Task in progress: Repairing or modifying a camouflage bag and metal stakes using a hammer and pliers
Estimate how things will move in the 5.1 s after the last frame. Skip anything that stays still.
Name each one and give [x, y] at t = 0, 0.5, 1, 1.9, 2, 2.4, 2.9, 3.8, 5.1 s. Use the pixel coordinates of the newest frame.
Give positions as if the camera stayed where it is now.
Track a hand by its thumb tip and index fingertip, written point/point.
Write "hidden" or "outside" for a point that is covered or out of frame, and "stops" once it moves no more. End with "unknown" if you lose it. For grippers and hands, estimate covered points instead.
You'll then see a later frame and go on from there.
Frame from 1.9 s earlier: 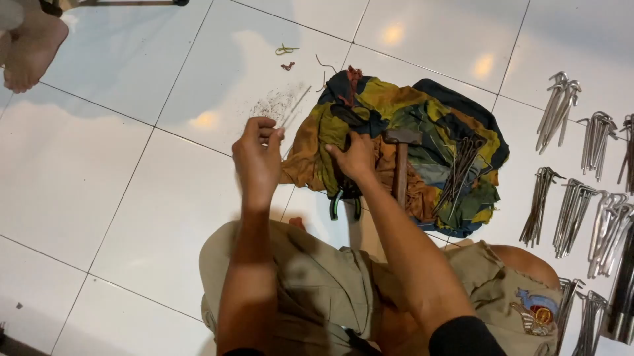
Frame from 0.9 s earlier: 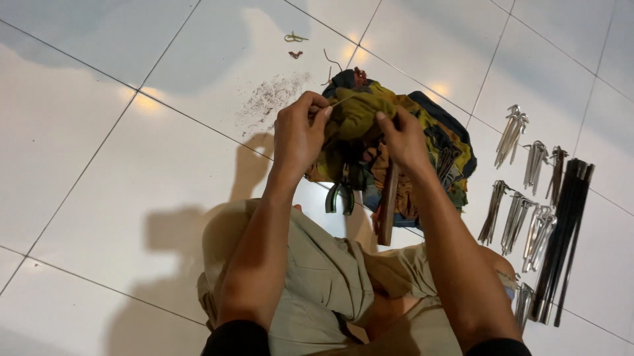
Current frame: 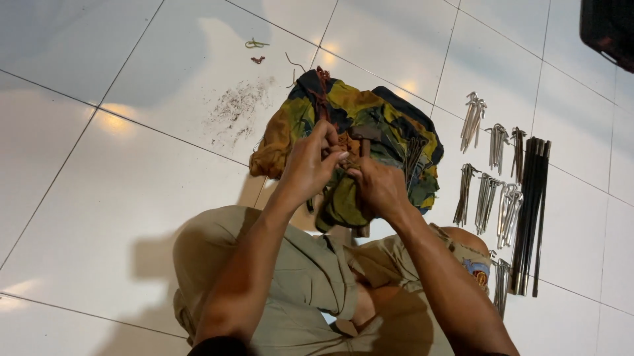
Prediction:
olive-green cloth with dark lining: [347, 201] [417, 194] [371, 219] [380, 189] [380, 194] [416, 185] [386, 165] [391, 182] [357, 205]
thin hooked metal stake: [344, 162] [354, 160] [356, 161] [362, 152] [367, 155] [362, 145] [380, 172] [387, 176] [367, 175]
left hand: [345, 150]/[337, 142] [350, 152]/[344, 144] [342, 137]/[333, 136] [369, 148]/[361, 138] [379, 155]/[380, 156] [362, 153]/[358, 162] [379, 171]/[384, 179] [387, 180]/[386, 184] [372, 174]/[370, 174]
right hand: [346, 171]/[358, 170] [478, 160]/[446, 176] [380, 192]/[373, 180] [375, 185]/[374, 172] [381, 188]/[379, 178] [418, 195]/[427, 180] [395, 153]/[390, 166] [409, 185]/[393, 185] [349, 199]/[352, 205]

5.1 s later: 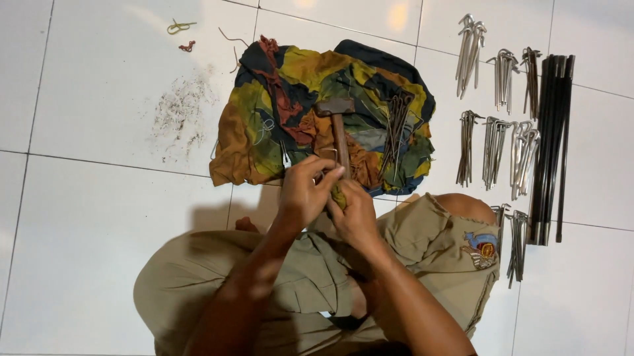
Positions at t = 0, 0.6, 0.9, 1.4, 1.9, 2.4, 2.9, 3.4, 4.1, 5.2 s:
olive-green cloth with dark lining: [335, 200] [332, 213] [334, 212] [334, 212] [334, 212] [326, 210] [333, 208] [341, 204] [370, 195] [367, 189]
thin hooked metal stake: [335, 170] [329, 178] [374, 179] [387, 130] stops
thin hooked metal stake: hidden hidden hidden hidden hidden [204, 120] [218, 119] [216, 119] [306, 161] [262, 130]
left hand: [341, 168]/[339, 167] [333, 166]/[332, 172] [338, 179]/[332, 184] [208, 151]/[202, 154] [207, 161]/[202, 159] [181, 144]/[176, 138] [190, 137]/[185, 134] [214, 123]/[212, 129] [305, 157]/[310, 161] [233, 116]/[246, 121]
right hand: [326, 194]/[331, 199] [343, 194]/[337, 181] [381, 169]/[376, 167] [396, 164]/[396, 166] [372, 169]/[376, 171] [334, 237]/[334, 200] [345, 212]/[350, 202] [355, 202]/[364, 196] [410, 172]/[385, 165] [400, 164]/[392, 170]

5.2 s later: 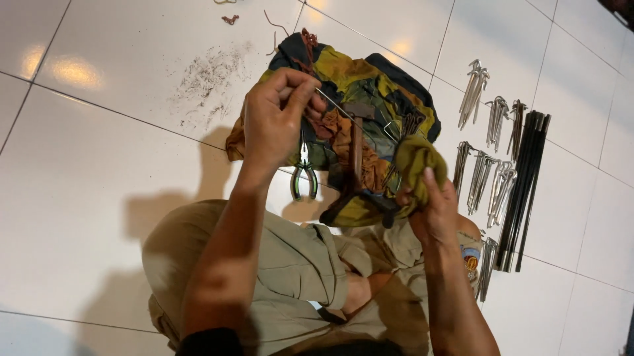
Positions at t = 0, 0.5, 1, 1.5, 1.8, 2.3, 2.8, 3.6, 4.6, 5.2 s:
olive-green cloth with dark lining: [406, 178] [371, 167] [391, 185] [403, 191] [408, 156] [418, 169] [410, 150] [352, 133] stops
thin hooked metal stake: [332, 102] [366, 129] [391, 139] [374, 144] [378, 156] [384, 174] [358, 152] [309, 112] [338, 134] [345, 144]
green and black pliers: [304, 169] [304, 169] [304, 169] [304, 169] [304, 169] [304, 169] [304, 172] [304, 176] [381, 196] [399, 200]
left hand: [310, 82]/[319, 90] [364, 112]/[370, 119] [398, 146]/[395, 155] [370, 128]/[369, 144] [389, 177]/[383, 184] [387, 164]/[382, 178] [344, 128]/[354, 142] [311, 101]/[314, 115] [341, 134]/[344, 133] [351, 143]/[353, 144]
right hand: [431, 165]/[421, 170] [373, 165]/[380, 189] [407, 158]/[388, 159] [419, 172]/[401, 183] [383, 173]/[404, 167] [447, 156]/[417, 157] [436, 133]/[402, 144] [292, 181]/[306, 182] [392, 209]/[373, 224] [411, 209]/[393, 231]

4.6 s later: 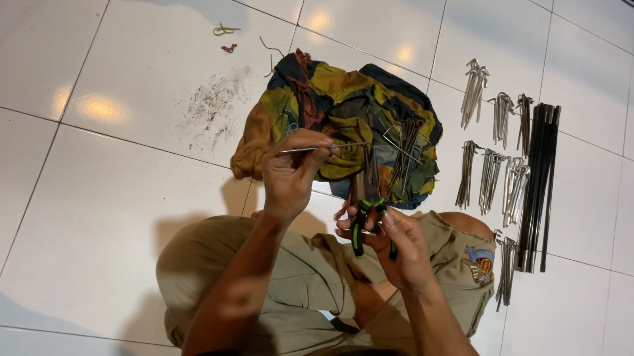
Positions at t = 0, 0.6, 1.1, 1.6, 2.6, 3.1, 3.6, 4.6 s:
thin hooked metal stake: [325, 147] [332, 157] [339, 168] [355, 166] [356, 177] [362, 182] [366, 178] [357, 181]
green and black pliers: [371, 203] [390, 205] [385, 205] [404, 201] [391, 196] [400, 197] stops
left hand: [328, 147]/[331, 146] [337, 155]/[339, 156] [350, 168]/[353, 166] [325, 165]/[345, 163] [376, 170]/[375, 194] [374, 174]/[377, 195] [383, 176]/[387, 188] [380, 174]/[380, 194]
right hand: [387, 215]/[370, 231] [407, 214]/[392, 236] [403, 210]/[391, 237] [423, 208]/[387, 200] [395, 203]/[384, 220] [401, 200]/[391, 217] [407, 198]/[381, 220] [391, 195]/[397, 216]

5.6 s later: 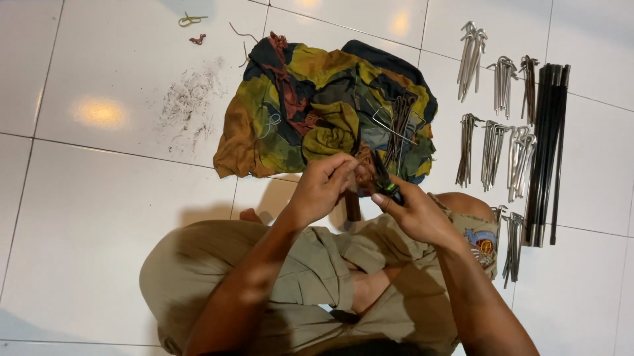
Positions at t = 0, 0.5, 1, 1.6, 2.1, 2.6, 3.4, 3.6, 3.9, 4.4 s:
green and black pliers: [387, 185] [380, 189] [383, 188] [382, 187] [377, 176] [387, 171] [383, 177] [383, 175] [381, 173] [397, 164]
left hand: [353, 161]/[362, 177] [358, 166]/[362, 176] [358, 164]/[361, 175] [355, 163]/[363, 177] [351, 160]/[355, 171] [349, 148]/[359, 157] [361, 155]/[365, 164] [362, 156]/[366, 164] [358, 156]/[362, 168] [348, 154]/[355, 163]
right hand: [385, 193]/[379, 176] [372, 197]/[366, 180] [369, 193]/[373, 202] [371, 188]/[381, 203] [375, 184]/[380, 185] [367, 170]/[370, 184] [368, 181]/[377, 197] [367, 181]/[380, 197] [373, 175]/[384, 190] [388, 178]/[392, 175]

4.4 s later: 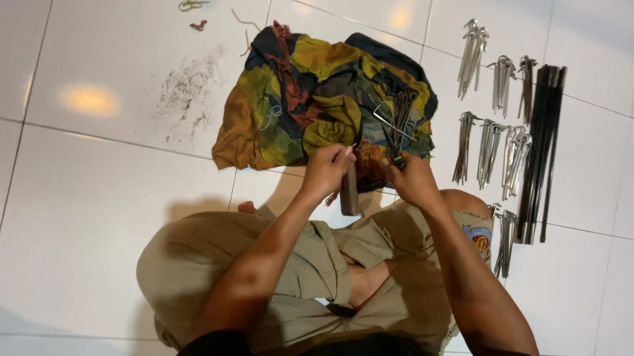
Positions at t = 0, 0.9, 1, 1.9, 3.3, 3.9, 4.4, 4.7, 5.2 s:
olive-green cloth with dark lining: [332, 124] [332, 124] [332, 124] [332, 124] [332, 124] [327, 126] [284, 101] [266, 117] [266, 117]
thin hooked metal stake: [346, 153] [347, 157] [348, 157] [335, 157] [346, 139] [319, 114] [298, 104] [322, 111] [299, 107]
green and black pliers: [396, 158] [381, 166] [380, 166] [364, 160] [303, 169] stops
wooden-handled hammer: [349, 183] [349, 183] [349, 183] [349, 183] [349, 183] [369, 146] [334, 116] [369, 117] [399, 131]
left hand: [348, 148]/[355, 157] [360, 152]/[365, 164] [361, 153]/[366, 162] [344, 153]/[349, 164] [338, 146]/[339, 152] [312, 126]/[314, 127] [302, 102]/[305, 103] [314, 127]/[312, 125] [306, 107]/[294, 96]
right hand: [387, 172]/[391, 170] [362, 166]/[377, 184] [357, 173]/[377, 189] [359, 169]/[365, 163] [368, 117]/[360, 127] [356, 158]/[363, 153] [341, 164]/[344, 140] [375, 160]/[380, 146] [372, 162]/[375, 158]

